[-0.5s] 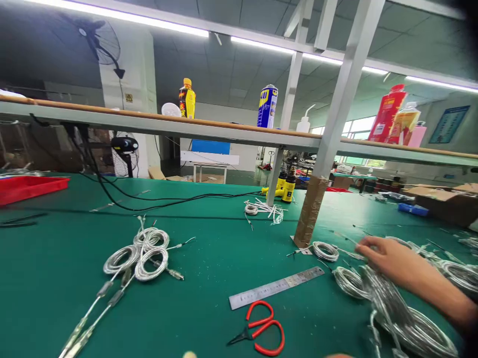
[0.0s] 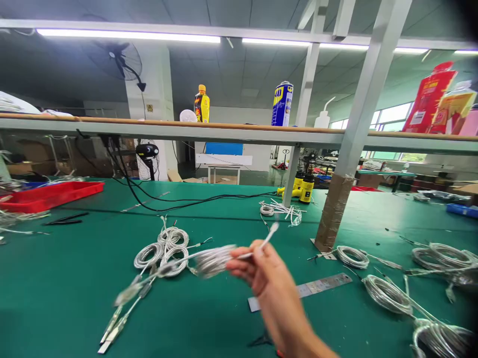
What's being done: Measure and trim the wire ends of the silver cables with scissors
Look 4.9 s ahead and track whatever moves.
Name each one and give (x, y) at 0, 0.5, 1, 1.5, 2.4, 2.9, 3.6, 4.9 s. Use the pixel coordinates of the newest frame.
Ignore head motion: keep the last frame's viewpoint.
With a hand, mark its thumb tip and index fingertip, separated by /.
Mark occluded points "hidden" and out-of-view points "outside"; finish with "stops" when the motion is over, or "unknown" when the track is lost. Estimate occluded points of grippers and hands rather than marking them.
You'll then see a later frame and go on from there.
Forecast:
coiled silver cable: (213, 262) (202, 291) (193, 314) (199, 302) (197, 303) (199, 301) stops

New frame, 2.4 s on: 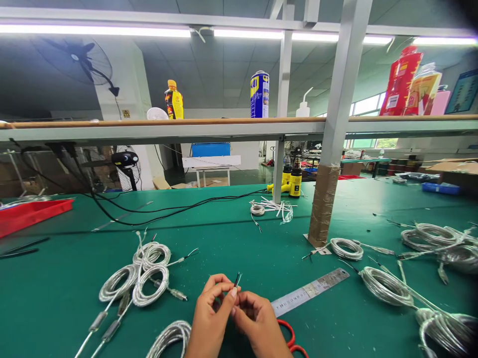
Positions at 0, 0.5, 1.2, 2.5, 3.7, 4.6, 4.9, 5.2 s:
red-handled scissors: (288, 342) (288, 342) (288, 342) (288, 342) (271, 310) (261, 313) stops
left hand: (238, 288)/(242, 293) (238, 288)/(241, 292) (244, 290)/(243, 309) (248, 290)/(245, 305) (234, 277)/(237, 284) (240, 283)/(242, 294) stops
right hand: (228, 305)/(229, 311) (239, 297)/(240, 293) (245, 287)/(241, 295) (247, 286)/(245, 293) (276, 313)/(271, 315) (246, 315)/(268, 323) (244, 314)/(267, 326) (244, 309)/(267, 324)

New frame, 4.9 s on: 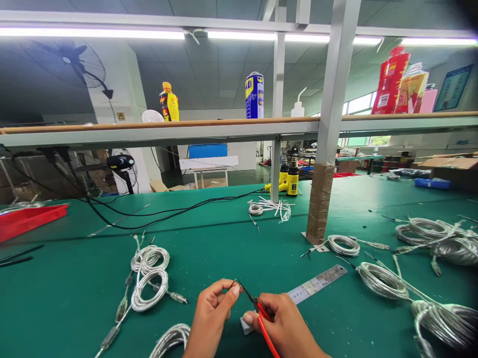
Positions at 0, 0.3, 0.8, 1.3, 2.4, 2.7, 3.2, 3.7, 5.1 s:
red-handled scissors: (260, 312) (260, 312) (276, 333) outside stops
steel ruler: (297, 294) (297, 294) (297, 294) (300, 295) (303, 282) (303, 282) (304, 280) (304, 279) (301, 290)
left hand: (240, 283)/(243, 294) (239, 283)/(243, 292) (234, 277)/(237, 287) (239, 281)/(241, 294) (247, 298)/(245, 313) (247, 298)/(245, 315) (236, 282)/(235, 289) (249, 296)/(254, 331) (244, 293)/(247, 313)
right hand: (245, 314)/(268, 325) (244, 310)/(267, 323) outside (269, 320)/(264, 306) (255, 267)/(266, 290) (256, 267)/(267, 291) (257, 266)/(269, 289) (257, 265)/(271, 286) (250, 290)/(245, 298)

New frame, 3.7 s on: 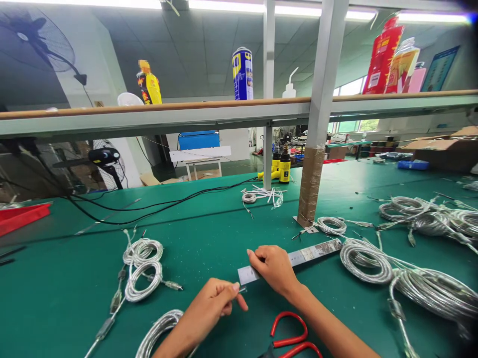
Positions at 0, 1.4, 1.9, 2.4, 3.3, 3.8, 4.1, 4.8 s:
steel ruler: (294, 259) (290, 269) stops
coiled silver cable: (161, 336) (160, 334) (159, 331) (159, 330) (160, 332) (159, 332) (159, 332) (166, 324)
left hand: (241, 278)/(247, 309) (236, 276)/(241, 293) (234, 274)/(237, 283) (228, 270)/(234, 273) (229, 270)/(235, 280) (224, 266)/(231, 268) (224, 265)/(231, 274) (232, 274)/(237, 284)
right hand: (250, 249)/(263, 268) (243, 272)/(239, 280) (233, 267)/(230, 270) (222, 291)/(220, 296) (216, 298)/(235, 301) (217, 308)/(229, 313) (243, 298)/(242, 302) (291, 351)/(280, 339)

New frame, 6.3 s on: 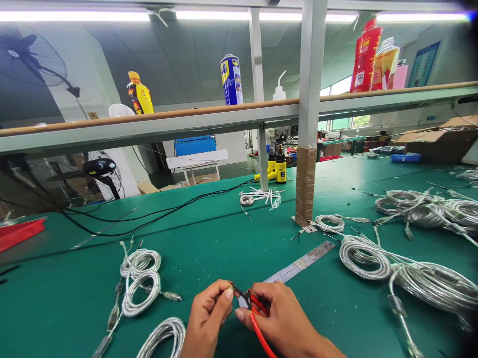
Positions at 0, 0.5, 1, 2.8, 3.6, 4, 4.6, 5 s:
red-handled scissors: (255, 312) (255, 313) (254, 309) (260, 334) stops
coiled silver cable: (162, 341) (161, 342) (160, 342) (57, 336) stops
coiled silver cable: (364, 259) (364, 259) (364, 259) (367, 245) (169, 287) (176, 330) (180, 326) (180, 325)
left hand: (233, 287)/(237, 302) (234, 290)/(236, 308) (228, 282)/(234, 293) (141, 241)/(138, 231) (166, 290)/(182, 296) unknown
right hand: (240, 313)/(264, 318) (241, 312)/(265, 318) (241, 302)/(265, 313) (366, 234)/(352, 231) (219, 264)/(218, 261) (229, 274)/(226, 280) (240, 272)/(235, 280) (239, 278)/(238, 283)

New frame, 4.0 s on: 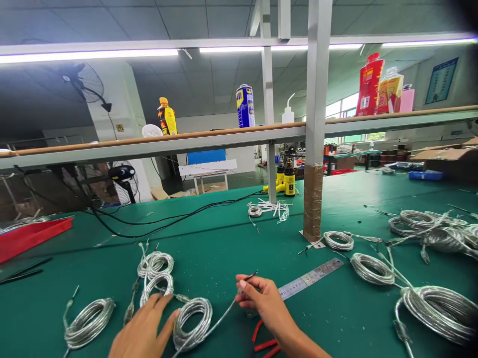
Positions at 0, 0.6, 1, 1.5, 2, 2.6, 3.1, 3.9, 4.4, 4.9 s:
coiled silver cable: (193, 323) (198, 319) (198, 317) (197, 316) (198, 316) (199, 315) (199, 314) (197, 313) stops
right hand: (239, 280)/(235, 286) (248, 279)/(243, 287) (247, 284)/(246, 289) (247, 281)/(247, 295) (247, 283)/(249, 292) (248, 279)/(250, 284) (248, 279)/(248, 284) (234, 306)/(237, 314) (232, 310)/(248, 325) (256, 294)/(254, 289)

